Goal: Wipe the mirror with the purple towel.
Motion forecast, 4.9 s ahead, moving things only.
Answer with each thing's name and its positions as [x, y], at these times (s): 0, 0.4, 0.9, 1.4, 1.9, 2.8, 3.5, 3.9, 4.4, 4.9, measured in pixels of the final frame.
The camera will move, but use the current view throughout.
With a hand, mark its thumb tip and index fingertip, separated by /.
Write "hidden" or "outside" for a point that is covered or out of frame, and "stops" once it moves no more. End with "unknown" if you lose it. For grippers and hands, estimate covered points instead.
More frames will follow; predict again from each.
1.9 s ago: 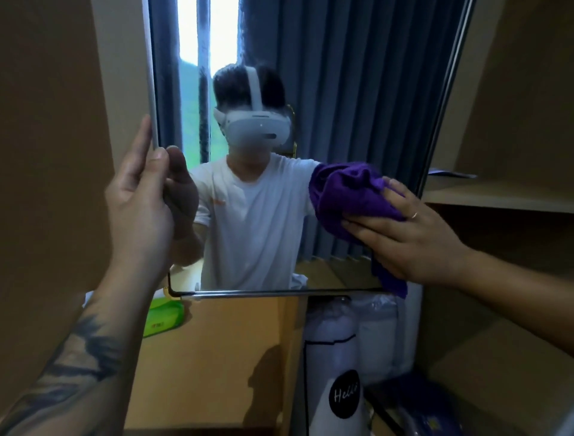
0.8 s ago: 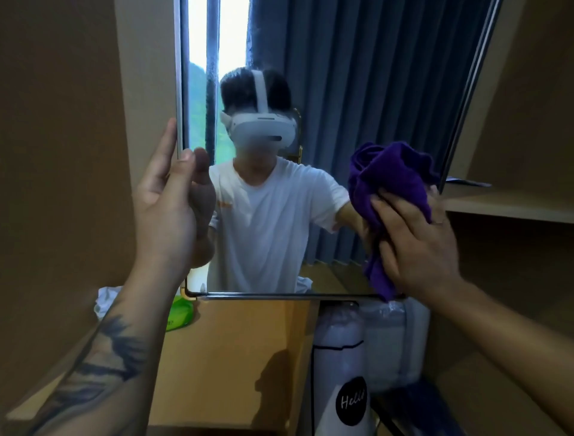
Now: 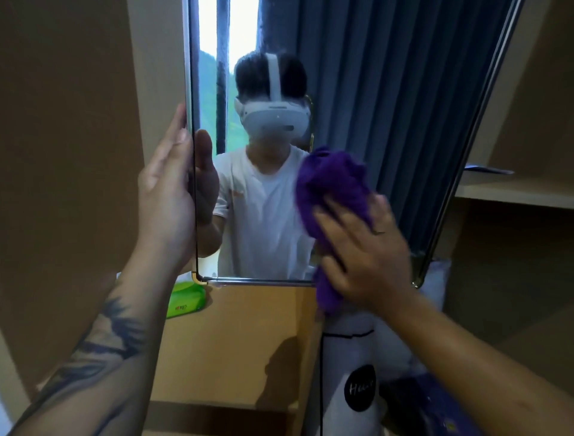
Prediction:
purple towel: [334, 198] [390, 208] [245, 204] [411, 225] [249, 185] [230, 216] [248, 229] [266, 258] [310, 243] [348, 239]
metal-framed mirror door: [334, 139] [335, 145] [338, 149] [334, 154] [340, 154] [338, 154] [340, 144] [341, 152] [339, 151] [336, 148]
left hand: [188, 145]/[182, 117] [191, 145]/[185, 118] [180, 136]/[191, 115] [189, 147]/[185, 117] [191, 141]/[186, 114] [195, 165]/[188, 127] stops
right hand: [327, 242]/[325, 202] [347, 231]/[371, 199] [250, 257]/[234, 217] [376, 248]/[401, 214] [225, 236]/[225, 188] [242, 254]/[233, 249] [258, 266]/[259, 265] [275, 287]/[258, 280] [320, 271]/[315, 270] [351, 279]/[339, 268]

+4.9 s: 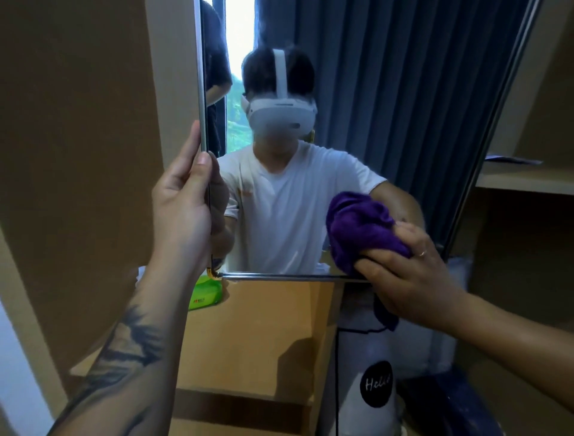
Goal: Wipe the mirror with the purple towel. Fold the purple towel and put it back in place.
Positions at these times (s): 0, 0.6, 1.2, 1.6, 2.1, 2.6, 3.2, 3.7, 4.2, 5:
purple towel: [363, 231] [384, 231] [375, 250] [336, 246] [278, 218] [235, 262] [244, 274] [251, 342] [239, 408] outside
metal-framed mirror door: [350, 139] [346, 142] [346, 140] [349, 133] [346, 134] [350, 136] [348, 146] [317, 199] stops
left hand: [209, 157]/[201, 122] [209, 156]/[198, 125] [209, 158]/[197, 128] [208, 158]/[195, 128] [209, 156]/[199, 122] [211, 161]/[208, 126] [212, 179]/[198, 141] [219, 313]/[217, 293] [231, 386]/[246, 388] outside
right hand: [367, 271]/[354, 261] [396, 266]/[380, 252] [397, 277]/[382, 274] [361, 273]/[348, 273] [291, 254]/[285, 254] [259, 282]/[255, 291] [260, 301]/[254, 305] [265, 380]/[248, 369] outside/[225, 428] outside

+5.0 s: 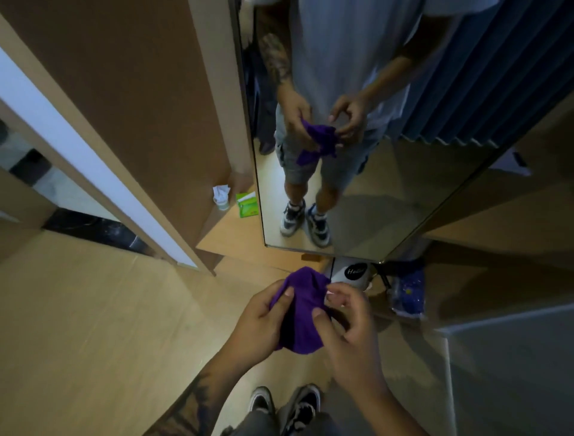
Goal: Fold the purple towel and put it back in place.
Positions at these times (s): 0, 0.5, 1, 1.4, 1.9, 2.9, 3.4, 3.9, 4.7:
purple towel: [303, 307] [361, 321] [401, 350] [420, 381] [440, 404] [450, 417] [452, 434] [457, 406] [459, 393]
left hand: [289, 289]/[306, 293] [345, 284]/[360, 291] [378, 298]/[409, 285] [404, 325]/[391, 340] [513, 368]/[510, 385] [469, 379]/[471, 367] [440, 358]/[430, 322] [445, 374]/[448, 342] [448, 303]/[454, 302]
right hand: [315, 307]/[326, 287] [388, 310]/[381, 320] [447, 335]/[450, 342] [484, 377]/[505, 396] outside/[547, 370] outside outside outside/[549, 428] outside/[546, 400]

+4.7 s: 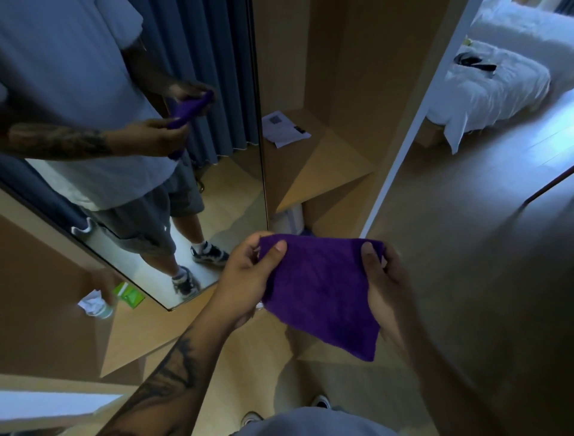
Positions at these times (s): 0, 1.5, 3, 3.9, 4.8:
purple towel: [321, 288] [294, 311] [221, 382] [99, 384] [132, 340]
left hand: [283, 244]/[288, 240] [269, 304]/[246, 264] [187, 373]/[183, 356] [84, 400]/[89, 379] [126, 351]/[121, 338]
right hand: [366, 241]/[355, 255] [321, 314]/[311, 290] [256, 372]/[236, 350] [128, 393]/[117, 369] [155, 355]/[148, 330]

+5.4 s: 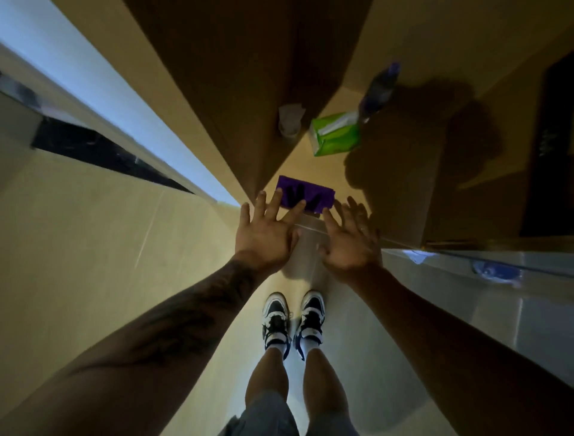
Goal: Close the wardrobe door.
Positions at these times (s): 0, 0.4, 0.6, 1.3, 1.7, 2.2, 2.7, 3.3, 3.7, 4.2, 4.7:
left hand: [300, 227]/[301, 196] [353, 265]/[362, 211] [400, 310]/[407, 247] outside unknown
right hand: [319, 241]/[326, 203] [366, 281]/[382, 231] [423, 312]/[430, 256] outside unknown

